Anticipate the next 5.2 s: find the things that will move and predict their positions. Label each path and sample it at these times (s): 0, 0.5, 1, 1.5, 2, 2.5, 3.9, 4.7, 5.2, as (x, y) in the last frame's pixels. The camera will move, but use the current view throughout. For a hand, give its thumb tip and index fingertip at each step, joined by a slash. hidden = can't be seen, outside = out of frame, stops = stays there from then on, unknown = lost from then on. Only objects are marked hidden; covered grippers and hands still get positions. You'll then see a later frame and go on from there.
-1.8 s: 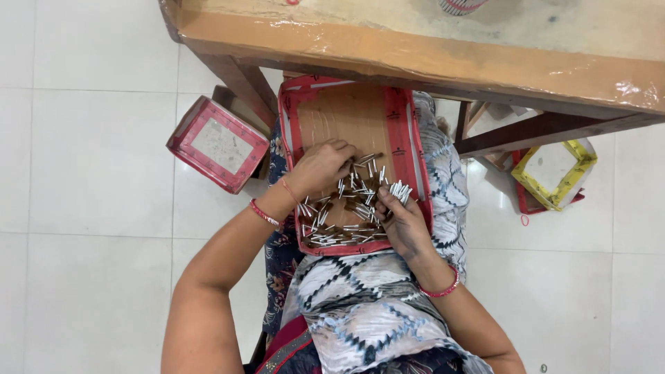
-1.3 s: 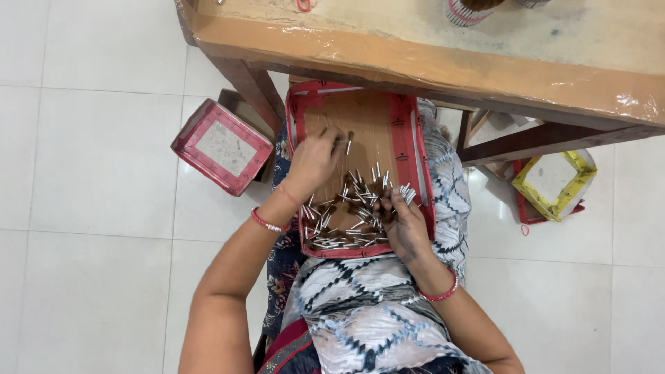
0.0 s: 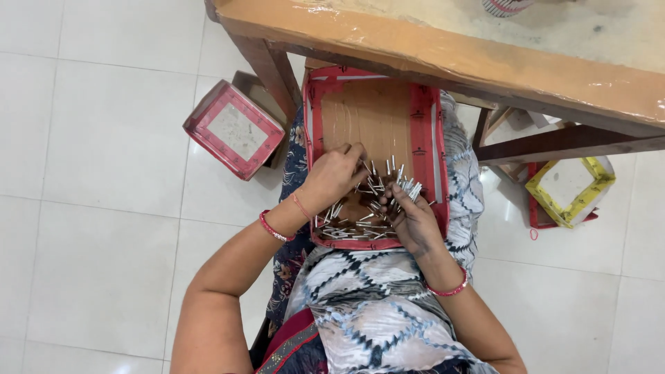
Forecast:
bundle of brush heads with silver ferrules: (405, 194) (402, 192) (400, 199) (413, 194) (426, 185) (427, 189) (402, 194) stops
left hand: (366, 172)/(359, 158) (383, 212)/(398, 199) (386, 225)/(415, 183) (367, 157)/(377, 144) (371, 178)/(386, 168) (385, 181)/(400, 169) (392, 224)/(418, 171) (379, 163)/(379, 152) (345, 163)/(338, 161)
right hand: (399, 188)/(390, 186) (400, 185)/(387, 183) (389, 191)/(383, 190) (405, 183)/(399, 190) (423, 173)/(417, 181) (427, 183)/(418, 179) (397, 188)/(386, 179) (396, 187)/(384, 188) (399, 182)/(394, 190)

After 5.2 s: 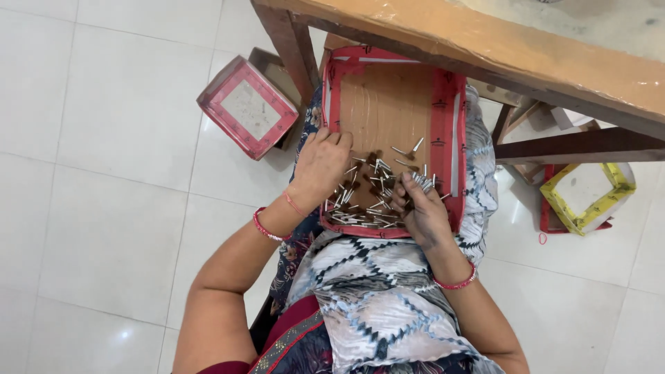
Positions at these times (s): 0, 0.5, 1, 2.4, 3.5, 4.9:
bundle of brush heads with silver ferrules: (417, 187) (404, 182) (395, 189) (423, 180) (409, 182) (407, 189)
left hand: (357, 152)/(350, 149) (386, 186)/(385, 174) (370, 182)/(372, 162) (378, 165)/(384, 158) (396, 173)/(403, 159) (392, 215)/(425, 171)
right hand: (410, 175)/(404, 183) (400, 178)/(391, 170) (395, 179)/(381, 183) (417, 173)/(410, 169) (401, 180)/(392, 170) (394, 189)/(390, 170)

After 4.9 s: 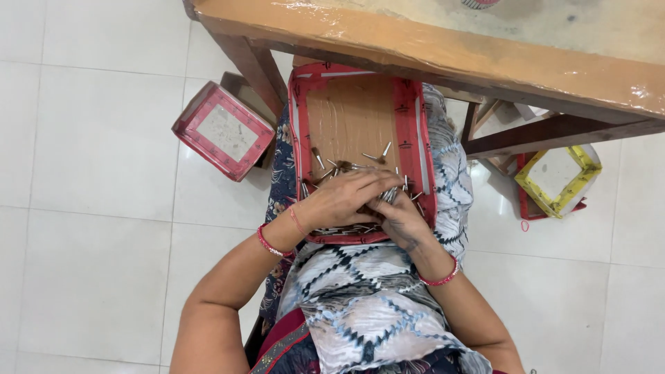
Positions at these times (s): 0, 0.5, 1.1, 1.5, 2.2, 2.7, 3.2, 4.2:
bundle of brush heads with silver ferrules: (386, 195) (393, 193) (398, 189) (400, 188) (421, 182) (412, 184) (407, 181) (413, 189)
left hand: (373, 221)/(398, 176) (319, 166)/(325, 149) (346, 168)/(347, 156) (373, 186)/(373, 166) (396, 182)/(401, 171) (389, 177)/(397, 164) (385, 182)/(390, 166) (358, 184)/(363, 169)
right hand: (373, 196)/(368, 178) (380, 186)/(380, 194) (389, 183)/(386, 189) (391, 181)/(384, 181) (415, 180)/(406, 179) (408, 182)/(400, 180) (400, 176)/(394, 172) (405, 185)/(399, 184)

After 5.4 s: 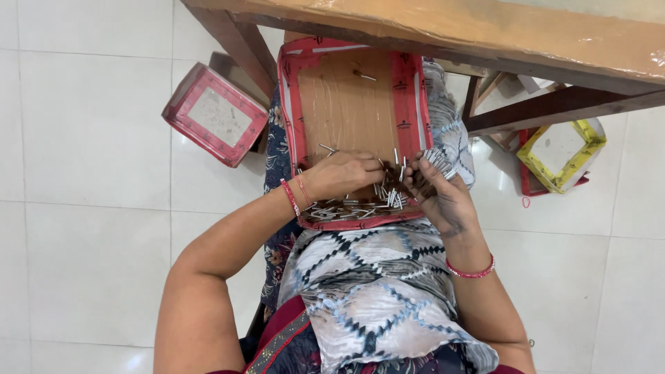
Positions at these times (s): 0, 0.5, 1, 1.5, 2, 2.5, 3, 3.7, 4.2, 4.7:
bundle of brush heads with silver ferrules: (434, 168) (399, 173) (397, 172) (390, 184) (404, 175) (407, 172) (406, 169) (411, 162) (394, 187) (417, 177)
left hand: (366, 184)/(375, 178) (381, 182)/(378, 161) (373, 168)/(380, 153) (378, 212)/(403, 173) (342, 144)/(348, 132) (361, 157)/(361, 141) (357, 127)/(366, 117) (387, 157)/(388, 141) (380, 213)/(408, 178) (356, 152)/(361, 143)
right hand: (426, 163)/(418, 158) (387, 168)/(377, 156) (392, 167)/(385, 160) (375, 174)/(370, 168) (390, 170)/(388, 166) (397, 164)/(391, 166) (396, 163)/(390, 160) (402, 155)/(398, 149) (382, 183)/(377, 171) (406, 168)/(402, 168)

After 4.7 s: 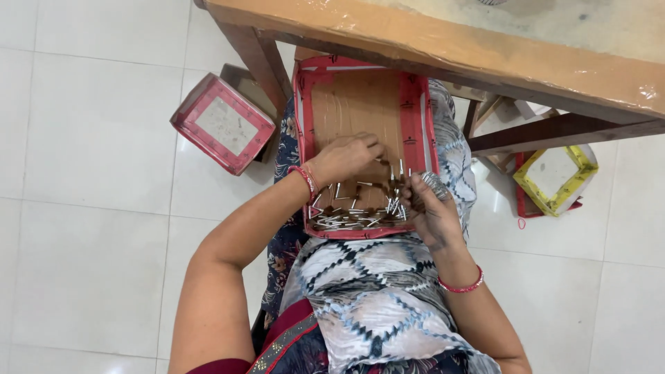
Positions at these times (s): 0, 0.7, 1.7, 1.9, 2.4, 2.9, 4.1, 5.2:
bundle of brush heads with silver ferrules: (429, 188) (422, 174) (398, 182) (402, 183) (406, 181) (399, 181) stops
left hand: (369, 161)/(375, 153) (391, 171)/(395, 159) (379, 201)/(388, 188) (372, 175)/(376, 166) (336, 159)/(345, 148) (354, 162)/(354, 151) (360, 167)/(362, 157) (393, 215)/(411, 148)
right hand: (419, 179)/(414, 179) (406, 169)/(408, 167) (389, 179)/(383, 174) (392, 179)/(387, 171) (391, 177)/(388, 172) (383, 179)/(380, 176) stops

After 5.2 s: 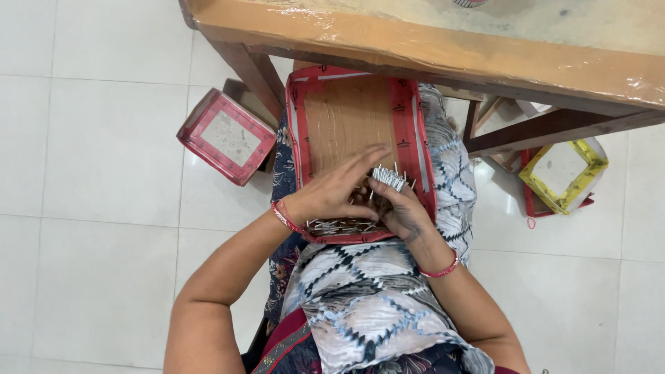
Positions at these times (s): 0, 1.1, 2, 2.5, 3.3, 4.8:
bundle of brush heads with silver ferrules: (386, 183) (465, 179) (402, 192) (390, 183) (385, 183) (401, 183)
left hand: (378, 215)/(389, 148) (394, 213)/(420, 197) (355, 160)/(351, 147) (371, 193)/(378, 184) (378, 210)/(390, 152) (370, 161)/(369, 151)
right hand: (376, 182)/(372, 174) (452, 173)/(448, 169) (391, 188)/(388, 187) (386, 178)/(376, 175) (376, 185)/(374, 177) (390, 178)/(389, 173)

